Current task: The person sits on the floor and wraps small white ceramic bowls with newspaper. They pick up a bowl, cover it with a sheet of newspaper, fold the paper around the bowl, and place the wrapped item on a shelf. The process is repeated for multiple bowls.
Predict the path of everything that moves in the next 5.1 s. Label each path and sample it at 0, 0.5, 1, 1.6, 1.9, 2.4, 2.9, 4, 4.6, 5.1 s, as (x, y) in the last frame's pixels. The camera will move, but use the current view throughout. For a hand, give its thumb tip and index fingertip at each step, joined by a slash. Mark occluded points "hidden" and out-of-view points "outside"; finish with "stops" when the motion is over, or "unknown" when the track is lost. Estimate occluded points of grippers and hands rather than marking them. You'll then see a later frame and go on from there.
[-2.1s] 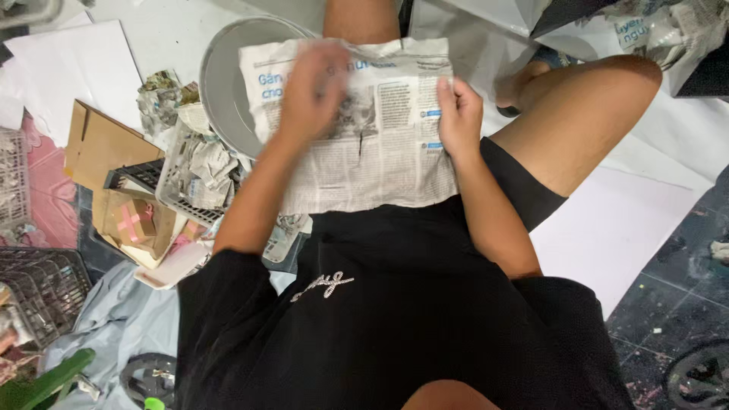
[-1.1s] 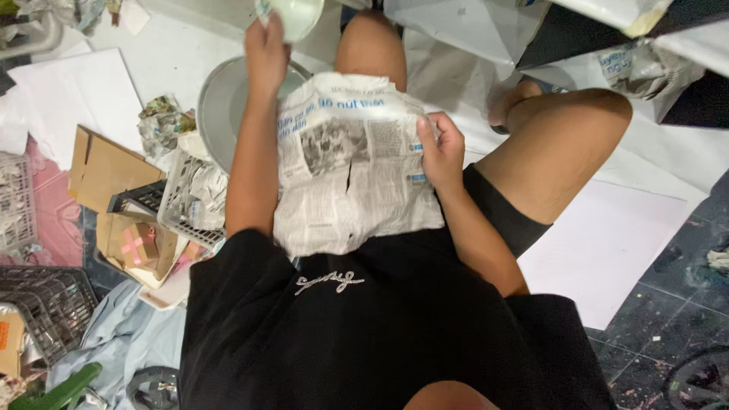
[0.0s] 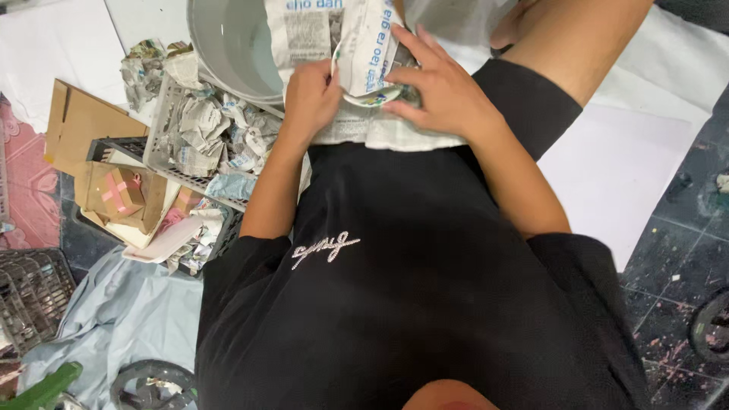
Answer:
large newspaper sheet with blue headline: (355, 63) (346, 72) (383, 90) (378, 83) (369, 82) (370, 69) (385, 49) hidden hidden hidden
left hand: (346, 67)/(338, 78) (298, 5)/outside (382, 107)/(383, 87) (390, 124)/(380, 80) (352, 99)/(353, 80) (350, 126)/(369, 98) (393, 100)/(397, 74) (417, 65)/(436, 31) (325, 68)/(324, 50) unknown
right hand: (390, 110)/(391, 83) (379, 112)/(388, 81) (389, 107)/(398, 76) (406, 113)/(397, 67) (397, 131)/(379, 76) (405, 99)/(389, 82) (408, 97)/(403, 65) unknown

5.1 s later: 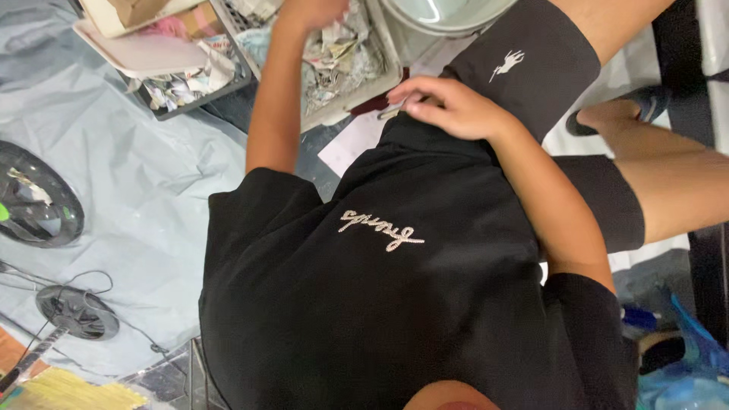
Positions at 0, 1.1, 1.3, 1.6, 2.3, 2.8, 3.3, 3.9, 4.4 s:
narrow newspaper strip with blue headline: hidden hidden (373, 39) (414, 20) (594, 113) (592, 145) (582, 133) (612, 103) (541, 54)
right hand: (411, 112)/(395, 97) (402, 79)/(392, 65) (413, 74)/(403, 59) (434, 82)/(429, 53) (617, 140)/(610, 134) (620, 141)/(627, 131) (593, 133)/(599, 129) (646, 142)/(647, 122) (531, 130)/(526, 134)

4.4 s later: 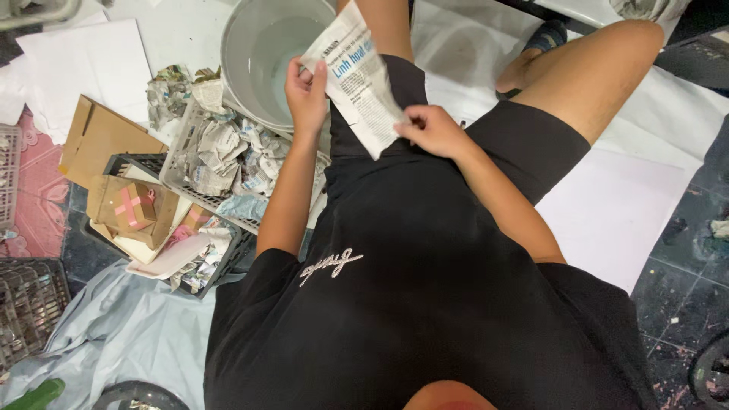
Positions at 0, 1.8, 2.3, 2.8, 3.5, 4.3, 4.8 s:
narrow newspaper strip with blue headline: (357, 82) (378, 80) (384, 101) (377, 107) (372, 110) (355, 107) (354, 109)
clear drinking glass: hidden outside (374, 53) (371, 55) (371, 58) (353, 59) (355, 82)
left hand: (323, 63)/(316, 56) outside (352, 60)/(349, 67) (360, 66)/(356, 71) (359, 80)/(353, 74) (346, 83)/(338, 48) (355, 102)/(347, 74)
right hand: (401, 124)/(405, 129) (400, 48)/(401, 52) (404, 72)/(403, 66) (396, 79)/(397, 81) (390, 60)/(398, 40) (377, 74)/(396, 37) (380, 87)/(384, 69)

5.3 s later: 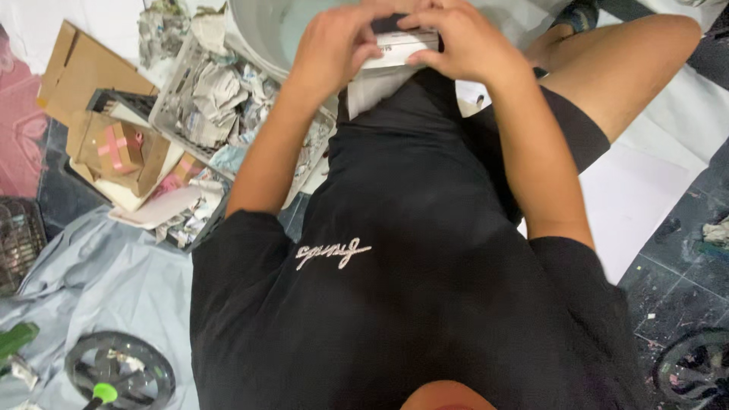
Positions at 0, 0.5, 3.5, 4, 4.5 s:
left hand: (378, 54)/(386, 18) (382, 87)/(388, 36) outside (414, 94)/(398, 91) (281, 101)/(279, 106)
right hand: (413, 59)/(404, 21) (413, 83)/(407, 38) unknown

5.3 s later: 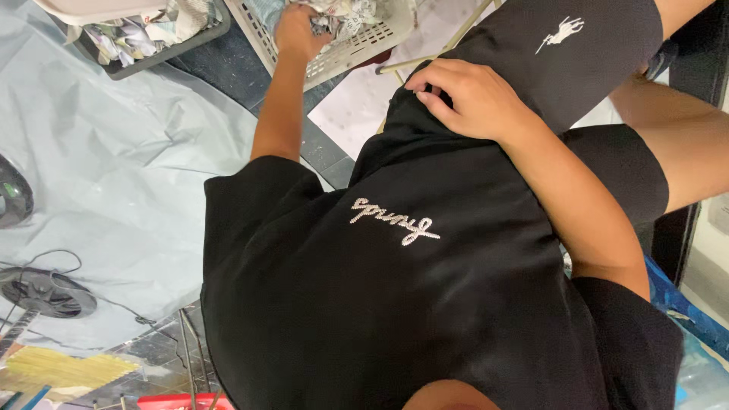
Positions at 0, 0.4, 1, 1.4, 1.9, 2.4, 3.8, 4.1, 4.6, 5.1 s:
crumpled newspaper sheet with red and blue print: hidden hidden outside (554, 110) (647, 162) (685, 150) (667, 123) (658, 123) (714, 144) (695, 89)
left hand: (327, 32)/(314, 9) (342, 36)/(329, 21) outside (556, 85)/(570, 79) (672, 152)/(675, 146) (673, 169)/outside (705, 94)/(707, 85) (727, 84)/(726, 75) (690, 163)/(707, 177) (686, 72)/(691, 67)
right hand: (421, 97)/(414, 87) (419, 96)/(411, 85) (435, 96)/(425, 84) (528, 133)/(566, 98) (652, 165)/(671, 142) (710, 148)/(706, 141) (689, 152)/(678, 143) (680, 146)/(675, 135) (674, 175)/(701, 145) (687, 132)/(682, 126)

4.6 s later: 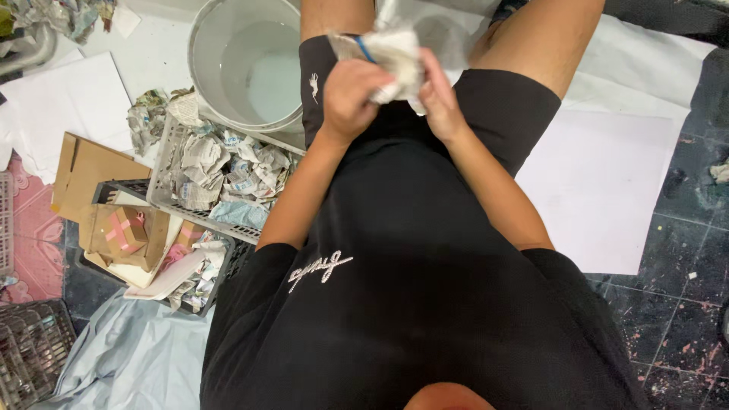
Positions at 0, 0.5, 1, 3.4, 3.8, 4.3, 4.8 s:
crumpled newspaper sheet with red and blue print: (382, 59) (364, 53) (329, 81) (309, 106) (305, 101) (303, 60) (336, 74)
small blue and white bowl: hidden hidden hidden hidden (267, 25) (326, 67) (329, 76)
left hand: (378, 79)/(385, 75) (322, 66)/(322, 62) (302, 110)/(273, 89) (347, 103)/(348, 82) (368, 113)/(366, 97) (304, 96)/(294, 84) (301, 94)/(301, 80)
right hand: (416, 83)/(412, 57) (425, 55)/(424, 55) (418, 78)/(418, 72) outside (287, 50)/(293, 16) (340, 103)/(336, 91) (340, 109)/(339, 96)

